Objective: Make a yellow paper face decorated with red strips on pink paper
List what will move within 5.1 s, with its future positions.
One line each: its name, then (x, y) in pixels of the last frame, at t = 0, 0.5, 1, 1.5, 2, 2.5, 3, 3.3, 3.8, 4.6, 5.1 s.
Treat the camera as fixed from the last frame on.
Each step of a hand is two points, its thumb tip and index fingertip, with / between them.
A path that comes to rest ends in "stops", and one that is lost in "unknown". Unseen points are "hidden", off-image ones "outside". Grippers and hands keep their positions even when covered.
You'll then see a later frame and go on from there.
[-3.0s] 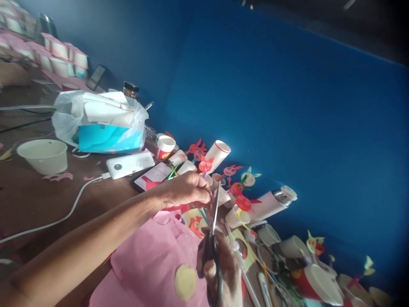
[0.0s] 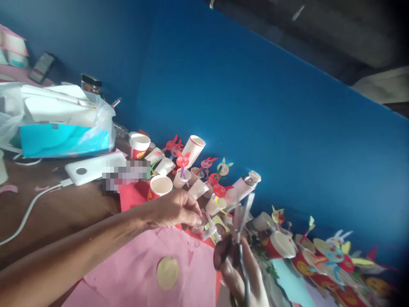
black-handled scissors: (238, 239) (229, 211) (239, 212) (213, 215) (201, 220) (202, 221) (201, 224) (201, 225) (210, 236) (220, 247) (217, 263)
small pink paper piece: (203, 223) (203, 221) (206, 221) (203, 206) (199, 200) (200, 201) (198, 203) (197, 204) (197, 209) (199, 206) (184, 229)
left hand: (203, 223)/(200, 225) (198, 230)/(196, 235) (204, 221)/(207, 227) (201, 206)/(199, 208) (197, 203)/(196, 203) (197, 205)/(198, 205) (194, 206)/(197, 207) (192, 208)/(195, 209) (195, 216)/(197, 216) (201, 208)/(197, 209) (184, 233)/(180, 238)
right hand: (221, 254)/(223, 241) (205, 223)/(213, 213) (212, 217)/(219, 211) (209, 239)/(202, 218) (201, 245)/(194, 221) (188, 248)/(191, 223) (189, 249)/(190, 225) (192, 248)/(192, 230) unknown

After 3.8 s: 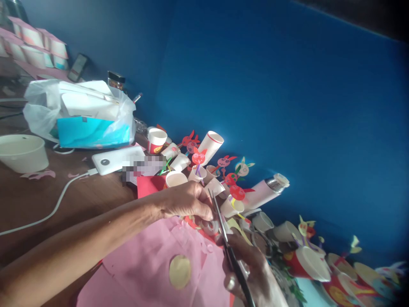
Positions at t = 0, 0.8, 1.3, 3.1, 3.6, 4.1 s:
black-handled scissors: (227, 242) (235, 253) (231, 269) (236, 288) stops
small pink paper piece: (215, 212) (217, 208) (198, 229) (193, 238) hidden hidden
left hand: (212, 219)/(214, 220) (219, 211)/(214, 211) (198, 234)/(193, 239) (188, 241)/(187, 245) (178, 237)/(175, 245) (180, 228)/(179, 234)

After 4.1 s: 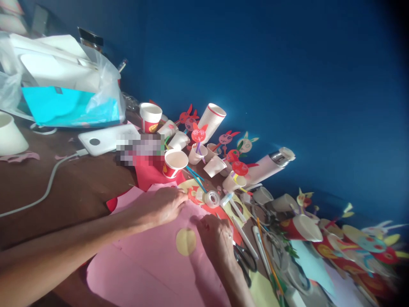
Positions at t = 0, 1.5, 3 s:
glue stick: (227, 199) (236, 201) (206, 205)
left hand: (183, 204)/(182, 210) (195, 189)/(190, 200) (200, 195)/(199, 192)
right hand: (199, 217)/(202, 230) (233, 204)/(242, 195) (207, 214)/(209, 206)

